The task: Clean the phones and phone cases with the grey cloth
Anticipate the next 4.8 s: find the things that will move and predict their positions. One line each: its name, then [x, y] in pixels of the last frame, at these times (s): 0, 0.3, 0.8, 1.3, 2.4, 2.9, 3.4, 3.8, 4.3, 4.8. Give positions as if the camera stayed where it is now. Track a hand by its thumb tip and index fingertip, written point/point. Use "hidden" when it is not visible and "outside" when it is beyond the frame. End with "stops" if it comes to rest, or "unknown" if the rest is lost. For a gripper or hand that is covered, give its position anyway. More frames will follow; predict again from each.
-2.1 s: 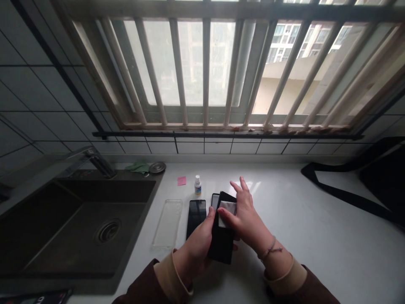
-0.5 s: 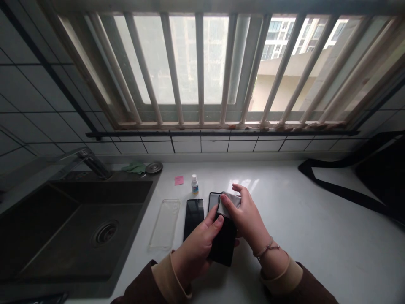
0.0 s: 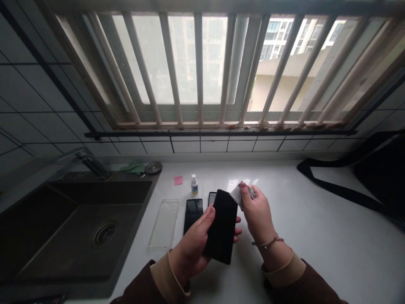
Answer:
grey smartphone with barcode sticker: [221, 226] [209, 216] [214, 216] [221, 226] [213, 215] [221, 225] [221, 229] [209, 212] [217, 224] [223, 230]
grey cleaning cloth: [239, 194] [223, 215] [216, 223] [228, 205] [214, 230] [228, 206] [237, 196] [230, 223] [227, 222] [236, 203]
left hand: [215, 206]/[230, 206] [200, 200]/[218, 201] [204, 202]/[218, 203] [216, 209]/[226, 211] [204, 202]/[222, 203] [211, 207]/[226, 212] [211, 206]/[233, 221] [198, 200]/[218, 208] [209, 205]/[222, 205] [217, 210]/[228, 210]
right hand: [241, 185]/[243, 199] [222, 211]/[226, 218] [207, 218]/[223, 216] [222, 198]/[237, 207] [206, 223]/[223, 222] [224, 196]/[237, 206] [238, 186]/[247, 201] [234, 222]/[239, 216] [223, 214]/[238, 216] [237, 190]/[239, 203]

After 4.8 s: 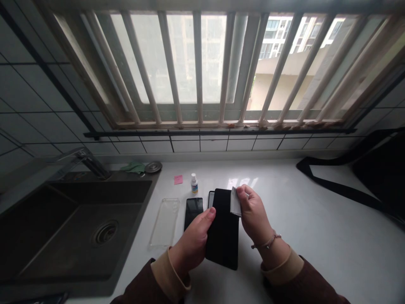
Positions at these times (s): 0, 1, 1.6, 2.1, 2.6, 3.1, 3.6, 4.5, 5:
grey smartphone with barcode sticker: [223, 228] [212, 212] [219, 211] [223, 215] [212, 211] [216, 212] [218, 222] [211, 215] [212, 215]
grey cleaning cloth: [236, 201] [238, 186] [236, 206] [235, 195] [236, 191] [215, 218] [223, 211] [235, 197] [232, 192]
left hand: [217, 208]/[228, 209] [201, 202]/[224, 209] [224, 227]/[222, 195] [226, 232]/[224, 198] [200, 199]/[220, 206] [213, 223]/[223, 201] [241, 252]/[235, 219] [201, 202]/[222, 200] [200, 198]/[224, 204]
right hand: [237, 188]/[238, 201] [243, 186]/[240, 185] [241, 199]/[242, 202] [237, 187]/[237, 193] [241, 189]/[242, 194] [214, 215]/[221, 216] [221, 204]/[230, 209] [233, 188]/[234, 196] [230, 194]/[230, 190]

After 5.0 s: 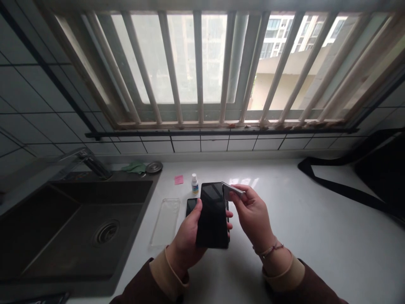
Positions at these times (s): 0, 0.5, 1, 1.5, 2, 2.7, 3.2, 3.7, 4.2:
grey smartphone with barcode sticker: [213, 215] [203, 205] [211, 221] [206, 207] [210, 217] [189, 204] [191, 206] [201, 213] hidden
grey cleaning cloth: [233, 193] [234, 218] [226, 210] [236, 201] [226, 207] [211, 238] [218, 219] [232, 197] [225, 221]
left hand: [201, 198]/[225, 204] [195, 193]/[211, 193] [206, 202]/[222, 205] [200, 196]/[215, 195] [204, 200]/[221, 202] [188, 202]/[201, 197] [185, 197]/[197, 189] [206, 205]/[211, 197] unknown
right hand: [230, 194]/[231, 190] [231, 208]/[227, 209] [227, 205]/[232, 205] [236, 194]/[238, 197] [224, 202]/[229, 205] [204, 246]/[216, 236] [208, 226]/[222, 222] [233, 190]/[233, 197] [224, 218]/[224, 215]

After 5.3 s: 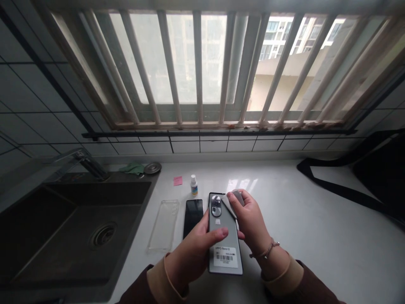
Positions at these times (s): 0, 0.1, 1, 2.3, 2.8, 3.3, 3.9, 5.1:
grey smartphone with barcode sticker: [224, 233] [222, 234] [216, 230] [216, 231] [218, 231] [210, 223] stops
grey cleaning cloth: [233, 203] [231, 203] [216, 217] [218, 222] [223, 207] [219, 209] [209, 214] [207, 238]
left hand: [226, 226]/[230, 210] [215, 213]/[233, 218] [205, 207]/[229, 230] [203, 208]/[229, 234] [213, 213]/[227, 242] [197, 203]/[223, 213] [197, 200]/[219, 202] [197, 199]/[220, 204]
right hand: [229, 194]/[229, 201] [228, 195]/[228, 201] [215, 215]/[224, 215] [219, 217]/[223, 217] [223, 201]/[227, 208] [220, 202]/[226, 209] [215, 220]/[212, 217] [201, 247]/[210, 240]

